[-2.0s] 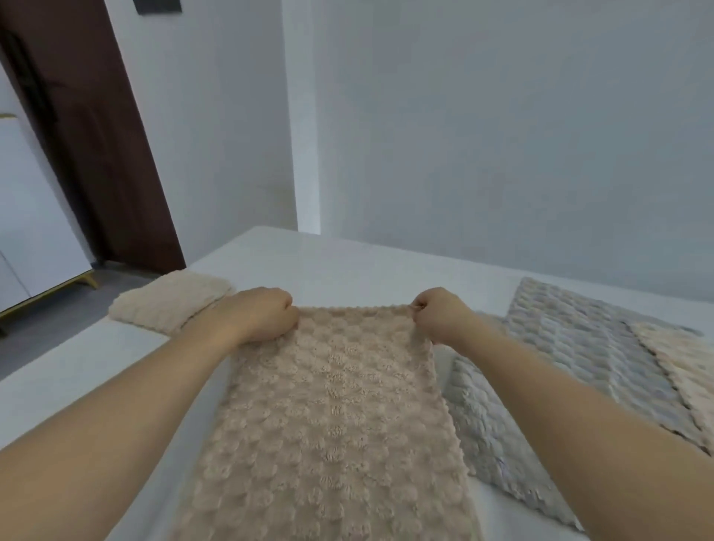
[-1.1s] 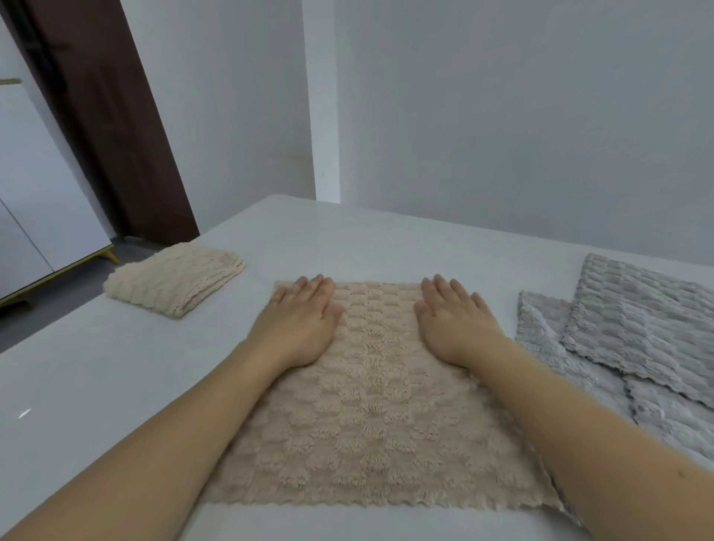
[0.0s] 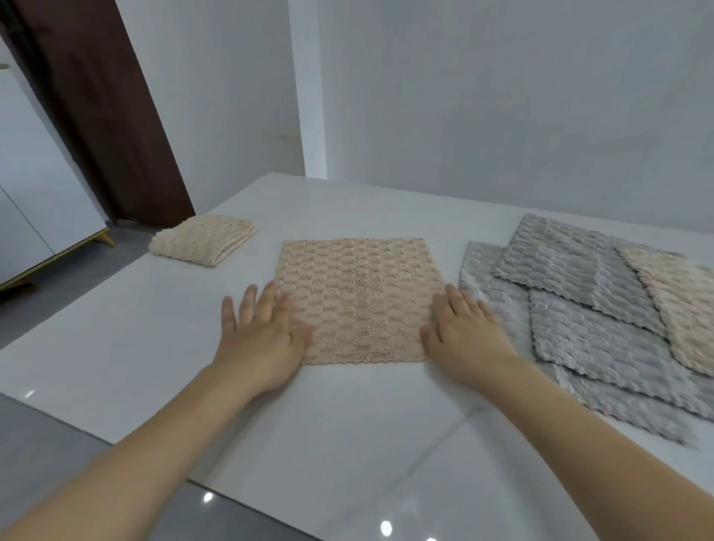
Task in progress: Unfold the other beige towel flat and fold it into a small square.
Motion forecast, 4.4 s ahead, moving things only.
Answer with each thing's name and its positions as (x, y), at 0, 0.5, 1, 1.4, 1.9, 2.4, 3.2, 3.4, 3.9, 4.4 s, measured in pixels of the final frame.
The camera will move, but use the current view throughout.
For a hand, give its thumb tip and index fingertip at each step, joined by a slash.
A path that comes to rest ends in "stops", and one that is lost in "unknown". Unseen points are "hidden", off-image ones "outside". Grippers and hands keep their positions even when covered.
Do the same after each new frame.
beige textured towel: (359, 298) (360, 299) (360, 309) (364, 316) (361, 300) (362, 302) (362, 287) (361, 288) (362, 286) (365, 276)
left hand: (308, 320)/(294, 290) (332, 341)/(324, 345) (343, 245)/(342, 235) (316, 246)/(303, 228) (350, 314)/(344, 278) (321, 347)/(331, 346) (313, 247)/(314, 253) (316, 248)/(315, 251) (323, 245)/(318, 254) (305, 239)/(308, 251)
right hand: (422, 322)/(434, 289) (410, 344)/(398, 332) (368, 246)/(371, 226) (411, 251)/(423, 232) (374, 311)/(377, 281) (420, 360)/(404, 346) (415, 250)/(411, 256) (417, 251)/(412, 250) (419, 246)/(414, 252) (437, 237)/(422, 231)

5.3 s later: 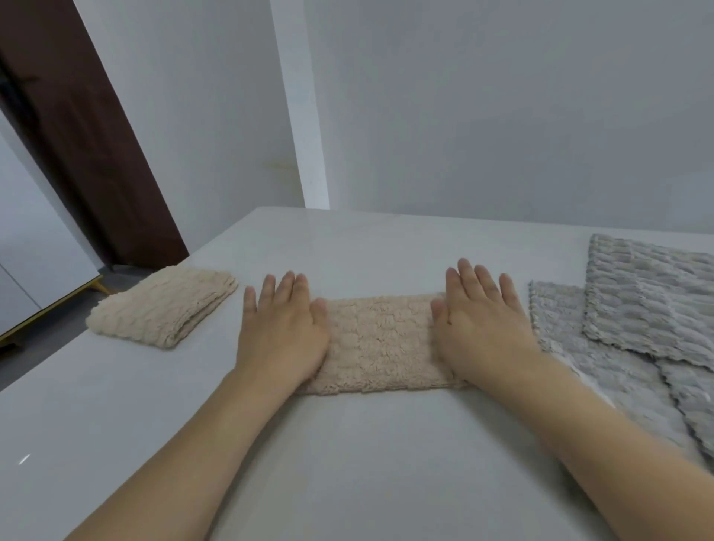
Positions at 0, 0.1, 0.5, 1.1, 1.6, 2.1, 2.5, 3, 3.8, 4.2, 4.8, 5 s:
beige textured towel: (379, 342) (389, 343) (384, 342) (385, 342) (411, 352) (430, 371) (412, 379) (410, 366) (419, 337) (415, 333) (424, 347) (427, 348)
left hand: (315, 296)/(299, 268) (370, 313)/(359, 276) (321, 299)/(305, 269) (326, 314)/(322, 295) (360, 412)/(370, 353) (388, 394)/(400, 408) (393, 371)/(390, 379) (409, 314)/(408, 320) (379, 317)/(384, 306) (374, 311)/(373, 306) (386, 325)/(378, 332) (398, 331)/(385, 339)
right hand: (438, 294)/(452, 260) (409, 301)/(414, 265) (446, 293)/(457, 263) (405, 338)/(435, 321) (424, 313)/(422, 289) (423, 312)/(416, 286) (421, 310)/(409, 299) (427, 327)/(446, 336) (443, 286)/(456, 299) (431, 284)/(438, 287) (435, 294)/(456, 307) (430, 302)/(450, 300)

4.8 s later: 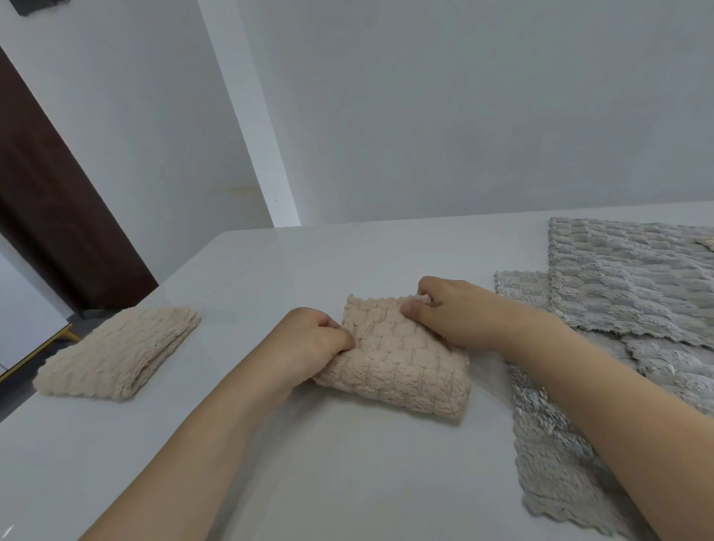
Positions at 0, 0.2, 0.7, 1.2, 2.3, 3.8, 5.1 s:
beige textured towel: (396, 357) (399, 358) (399, 342) (396, 347) (381, 331) (386, 339) (383, 347)
left hand: (355, 340)/(348, 348) (366, 345)/(353, 356) (370, 333)/(376, 342) (375, 347)/(355, 364) (435, 376)/(413, 368) (406, 364)/(398, 350) (335, 320)/(324, 334)
right hand: (400, 301)/(423, 311) (396, 310)/(417, 304) (412, 285)/(435, 287) (408, 294)/(429, 293) (414, 295)/(408, 296) (417, 299)/(407, 301) (405, 288)/(428, 308)

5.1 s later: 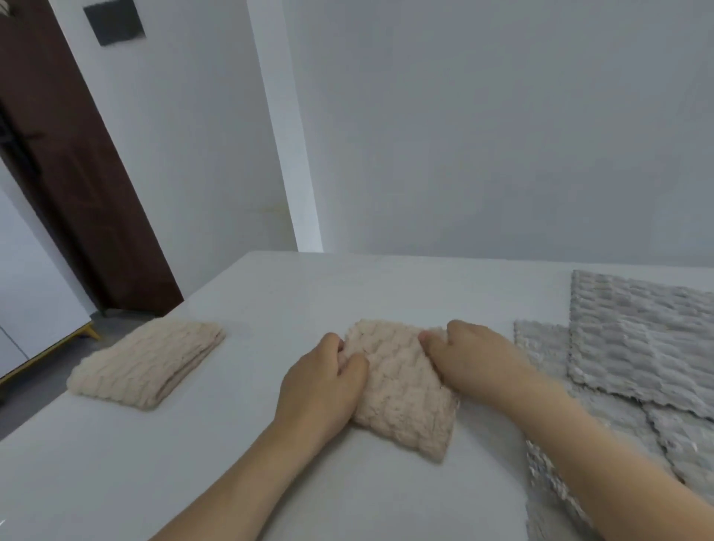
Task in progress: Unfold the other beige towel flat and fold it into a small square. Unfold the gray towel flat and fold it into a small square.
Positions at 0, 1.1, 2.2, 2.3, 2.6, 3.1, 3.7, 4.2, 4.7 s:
beige textured towel: (399, 385) (416, 272) stops
gray textured towel: (649, 338) (649, 338) outside outside outside (601, 232) (364, 503) (365, 452) (369, 445)
left hand: (355, 353)/(343, 365) (379, 261)/(389, 268) (618, 381)/(609, 373) (620, 366)/(611, 368) (602, 291)/(606, 310) (405, 21)/(384, 37) (263, 350)/(261, 360) (324, 329)/(329, 312) (301, 350)/(293, 325)
right hand: (425, 328)/(446, 350) (449, 255)/(446, 249) (694, 403)/(670, 372) (696, 417)/(669, 366) outside outside (463, 361)/(471, 373) (369, 342)/(373, 319) (421, 344)/(432, 318)

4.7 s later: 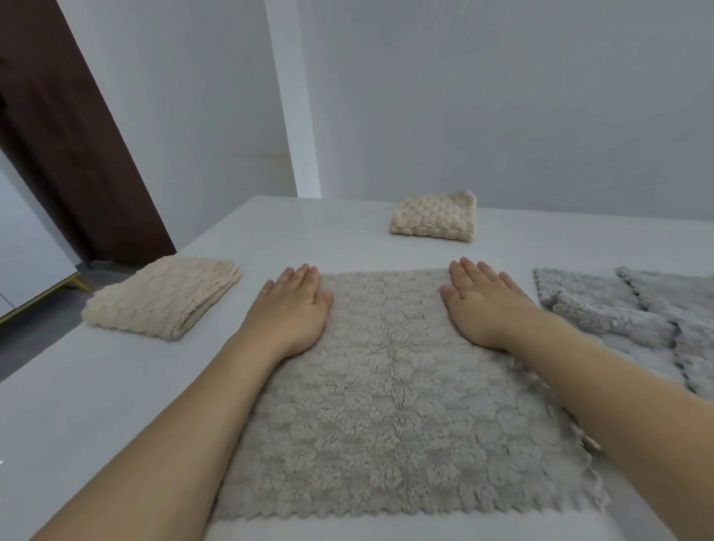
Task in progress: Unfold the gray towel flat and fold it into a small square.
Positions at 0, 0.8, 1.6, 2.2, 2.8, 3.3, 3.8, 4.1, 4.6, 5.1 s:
gray textured towel: (393, 379) (386, 360) (388, 368) (377, 380) (385, 364) (386, 363) (384, 327) (381, 336) (382, 329) (381, 329)
left hand: (323, 290)/(311, 266) (316, 394)/(300, 343) (314, 318)/(297, 284) (304, 299)/(290, 274) (338, 404)/(322, 347) (322, 462)/(338, 483) (304, 286)/(311, 294) (310, 288)/(314, 290) (313, 276)/(311, 284) (293, 272)/(298, 282)
right hand: (445, 286)/(454, 262) (477, 382)/(480, 333) (447, 311)/(449, 276) (457, 289)/(465, 264) (472, 392)/(463, 336) (535, 466)/(493, 442) (474, 261)/(469, 270) (460, 282)/(452, 276) (455, 270)/(451, 267) (458, 260)/(456, 260)

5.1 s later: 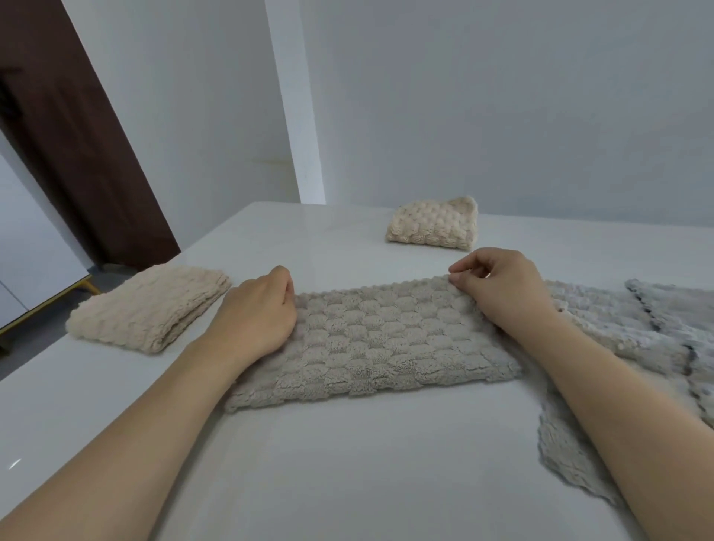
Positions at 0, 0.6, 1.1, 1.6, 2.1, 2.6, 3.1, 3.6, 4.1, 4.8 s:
gray textured towel: (377, 340) (409, 337) (392, 341) (386, 340) (384, 341) (385, 341) (388, 337) (388, 340) (386, 342) (409, 335)
left hand: (281, 282)/(287, 293) (349, 286)/(348, 269) (339, 315)/(323, 281) (373, 344)/(354, 295) (366, 368)/(359, 311) (322, 309)/(320, 309) (363, 308)/(352, 279) (358, 323)/(357, 290) (355, 302)/(356, 285) (384, 326)/(354, 331)
right hand: (455, 272)/(452, 272) (477, 229)/(463, 224) (446, 283)/(463, 255) (405, 296)/(408, 265) (407, 315)/(407, 282) (449, 298)/(452, 264) (408, 303)/(413, 268) (420, 306)/(432, 276) (440, 290)/(449, 281) (427, 313)/(427, 306)

